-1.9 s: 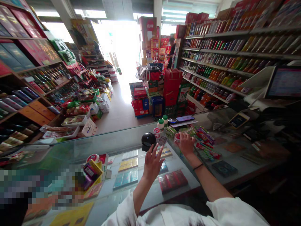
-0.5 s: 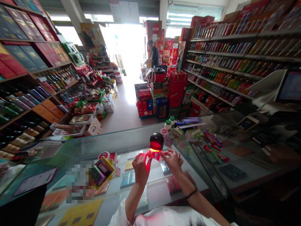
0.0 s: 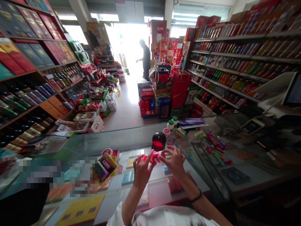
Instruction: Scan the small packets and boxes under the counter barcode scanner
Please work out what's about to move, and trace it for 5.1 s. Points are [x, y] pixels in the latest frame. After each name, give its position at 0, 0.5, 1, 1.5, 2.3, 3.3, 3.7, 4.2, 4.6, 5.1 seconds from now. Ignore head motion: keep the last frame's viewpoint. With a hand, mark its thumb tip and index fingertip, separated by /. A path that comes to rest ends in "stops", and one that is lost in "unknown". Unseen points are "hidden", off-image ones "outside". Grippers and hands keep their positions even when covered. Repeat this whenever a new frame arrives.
white gum bottle with pink label: [157, 157] [134, 178] [119, 187] [121, 183] stops
small grey patterned box: [172, 139] [172, 139] [172, 139] [172, 139] [171, 160] [168, 166] [167, 162] [169, 165] [170, 164] [171, 167]
left hand: [153, 161]/[152, 151] [133, 183]/[129, 179] [123, 192]/[109, 191] [159, 167]/[158, 155] [161, 166]/[164, 157] [163, 173]/[163, 164] [161, 165]/[161, 162] [164, 173]/[161, 157] [159, 172]/[164, 166] [165, 176]/[167, 163]
right hand: [159, 154]/[163, 153] [141, 175]/[143, 160] [160, 160]/[161, 153] [178, 156]/[180, 148] [176, 172]/[171, 162] [177, 167]/[175, 165] [175, 162]/[173, 158] [175, 170]/[174, 153] [179, 164]/[175, 158] [175, 165]/[174, 155]

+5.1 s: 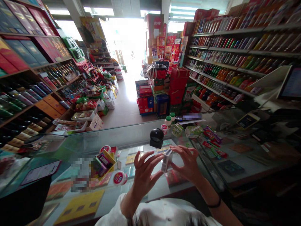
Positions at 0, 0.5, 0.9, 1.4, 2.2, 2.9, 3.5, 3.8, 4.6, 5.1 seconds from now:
small grey patterned box: [167, 161] [166, 151] [156, 151] [156, 151] [140, 165] [128, 169] [126, 166] stops
slim green gum pack: [188, 148] [188, 148] [188, 148] [188, 148] [188, 148] [188, 148] [188, 148] [188, 148] [184, 148] [162, 152]
left hand: [162, 169]/[163, 157] [158, 155]/[157, 152] [154, 148]/[153, 149] [153, 149]/[153, 148] [134, 176]/[134, 165] [118, 183]/[120, 172] [126, 180]/[126, 171] [142, 167]/[144, 157] [161, 158]/[163, 149] [157, 158]/[157, 148]
right hand: [171, 159]/[171, 150] [168, 159]/[170, 146] [157, 164]/[161, 154] [163, 163]/[161, 155] [144, 161]/[143, 162] [134, 171]/[124, 167] [139, 171]/[137, 156] [163, 160]/[164, 147] [187, 151]/[186, 147] [166, 156]/[166, 155]

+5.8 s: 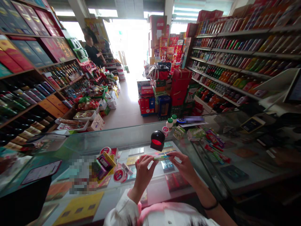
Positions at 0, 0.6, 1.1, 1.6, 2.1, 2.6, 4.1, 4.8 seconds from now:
slim green gum pack: [161, 158] [159, 153] [157, 148] [153, 161] [143, 173] [133, 171] [136, 168] [136, 168]
light green box: [196, 134] [196, 134] [196, 134] [196, 134] [196, 134] [196, 134] [195, 134] [181, 151]
left hand: [156, 160]/[157, 161] [155, 155]/[154, 150] [153, 151]/[152, 146] [147, 163]/[149, 158] [130, 179]/[130, 168] [124, 189]/[122, 176] [171, 157]/[175, 146] [173, 158]/[173, 146]
right hand: [170, 157]/[167, 155] [165, 153]/[165, 151] [165, 149]/[166, 148] [160, 161]/[159, 159] [147, 174]/[149, 173] [137, 175]/[138, 167] [200, 137]/[197, 129] [188, 157]/[184, 151]

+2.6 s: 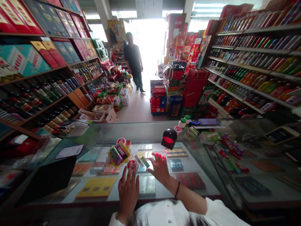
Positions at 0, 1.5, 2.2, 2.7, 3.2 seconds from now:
light green box: [210, 137] [209, 137] [194, 151] [185, 155] [183, 155]
left hand: [136, 177]/[136, 165] [182, 155]/[188, 145] [186, 156]/[187, 145] [179, 154]/[176, 145] [171, 146]/[174, 151]
right hand: [148, 168]/[149, 160] [215, 140]/[212, 132] [201, 158]/[197, 151] [193, 163]/[191, 150] [189, 161]/[188, 154]

